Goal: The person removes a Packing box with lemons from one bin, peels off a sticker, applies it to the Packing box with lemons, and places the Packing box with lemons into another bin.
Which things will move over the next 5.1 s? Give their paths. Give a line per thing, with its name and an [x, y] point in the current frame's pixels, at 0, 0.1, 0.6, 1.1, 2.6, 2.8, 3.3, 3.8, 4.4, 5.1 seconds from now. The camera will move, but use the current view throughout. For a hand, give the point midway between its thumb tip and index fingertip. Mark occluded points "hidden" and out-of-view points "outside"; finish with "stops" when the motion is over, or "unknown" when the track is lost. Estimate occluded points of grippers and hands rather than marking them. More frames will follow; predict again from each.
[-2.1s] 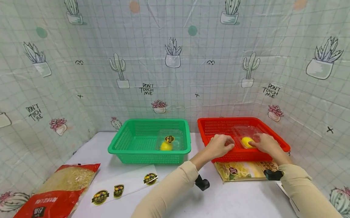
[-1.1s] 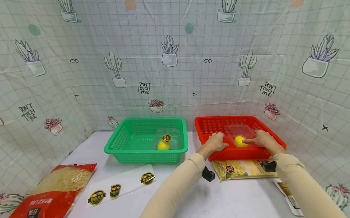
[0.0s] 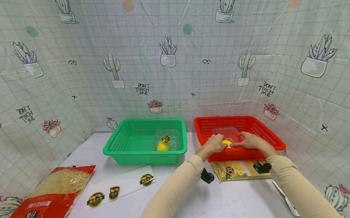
clear plastic box with a lemon: [227, 138] [227, 138] [227, 138] [228, 135] [224, 133] [221, 137] [211, 142] [212, 157] [204, 168] [196, 179]
left hand: [227, 142] [227, 142] [227, 142] [228, 139] [213, 126] [208, 128] [196, 134] [190, 144] [182, 150] [178, 160]
right hand: [235, 140] [235, 140] [234, 140] [237, 137] [235, 134] [236, 134] [233, 132] [224, 140] [218, 156] [212, 169]

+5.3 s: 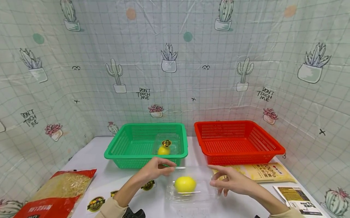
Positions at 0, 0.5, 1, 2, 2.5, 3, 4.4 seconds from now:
left hand: [177, 166] [173, 167] [172, 166] [149, 170] [130, 184] [124, 191] [120, 190]
right hand: [210, 173] [204, 174] [203, 173] [197, 174] stops

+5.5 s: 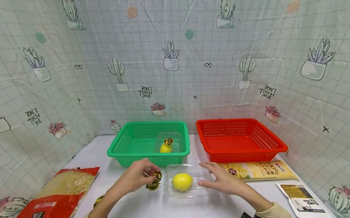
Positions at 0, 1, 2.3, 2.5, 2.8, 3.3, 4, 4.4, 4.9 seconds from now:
black and gold fruit sticker: [156, 177] [185, 173] [189, 175] stops
left hand: [159, 174] [188, 172] [185, 171] [185, 171] [184, 172] [184, 173] [184, 174] [183, 170] [184, 167]
right hand: [200, 171] [190, 173] [192, 172] [192, 172] [192, 173] [192, 174] [192, 175] [196, 169] [195, 167]

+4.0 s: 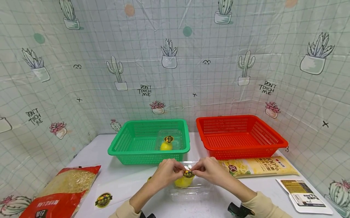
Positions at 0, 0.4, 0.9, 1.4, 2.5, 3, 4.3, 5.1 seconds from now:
left hand: [185, 171] [184, 167] [184, 164] [186, 163] [185, 166] [185, 164] [174, 163] [173, 163]
right hand: [192, 171] [196, 166] [195, 164] [194, 165] [194, 167] [195, 165] [207, 171] [208, 180]

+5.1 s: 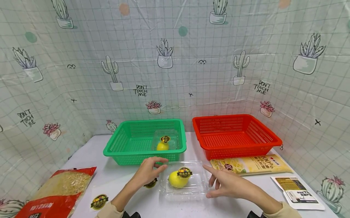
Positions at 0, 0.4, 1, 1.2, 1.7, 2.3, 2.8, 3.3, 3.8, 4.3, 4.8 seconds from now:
clear plastic box with a lemon: [184, 180] [185, 181] [183, 173] [181, 170] [177, 165] [171, 158] [165, 150] [161, 145] [156, 141] [148, 136] [138, 133]
black and gold fruit sticker: [184, 173] [185, 173] [183, 166] [181, 163] [176, 157] [170, 150] [167, 143] [162, 137] [156, 133] [147, 128] [136, 126]
left hand: [170, 163] [169, 163] [167, 156] [166, 154] [161, 149] [155, 144] [151, 142] [147, 138] [141, 136] [134, 133] [125, 131]
right hand: [205, 179] [205, 179] [205, 172] [204, 169] [201, 162] [196, 152] [190, 142] [184, 133] [177, 128] [164, 126] [148, 133]

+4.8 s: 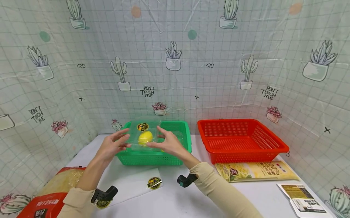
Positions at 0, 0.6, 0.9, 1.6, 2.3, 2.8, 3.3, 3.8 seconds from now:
clear plastic box with a lemon: [144, 134] [138, 137] [139, 139] [141, 140] stops
black and gold fruit sticker: [143, 127] [137, 132] [138, 135] [140, 138] stops
left hand: [131, 131] [131, 140] [131, 142] [134, 143] [132, 145] [132, 146] [133, 146] [143, 144]
right hand: [154, 134] [149, 138] [149, 142] [151, 145] [151, 146] [151, 146] [151, 146] [154, 140]

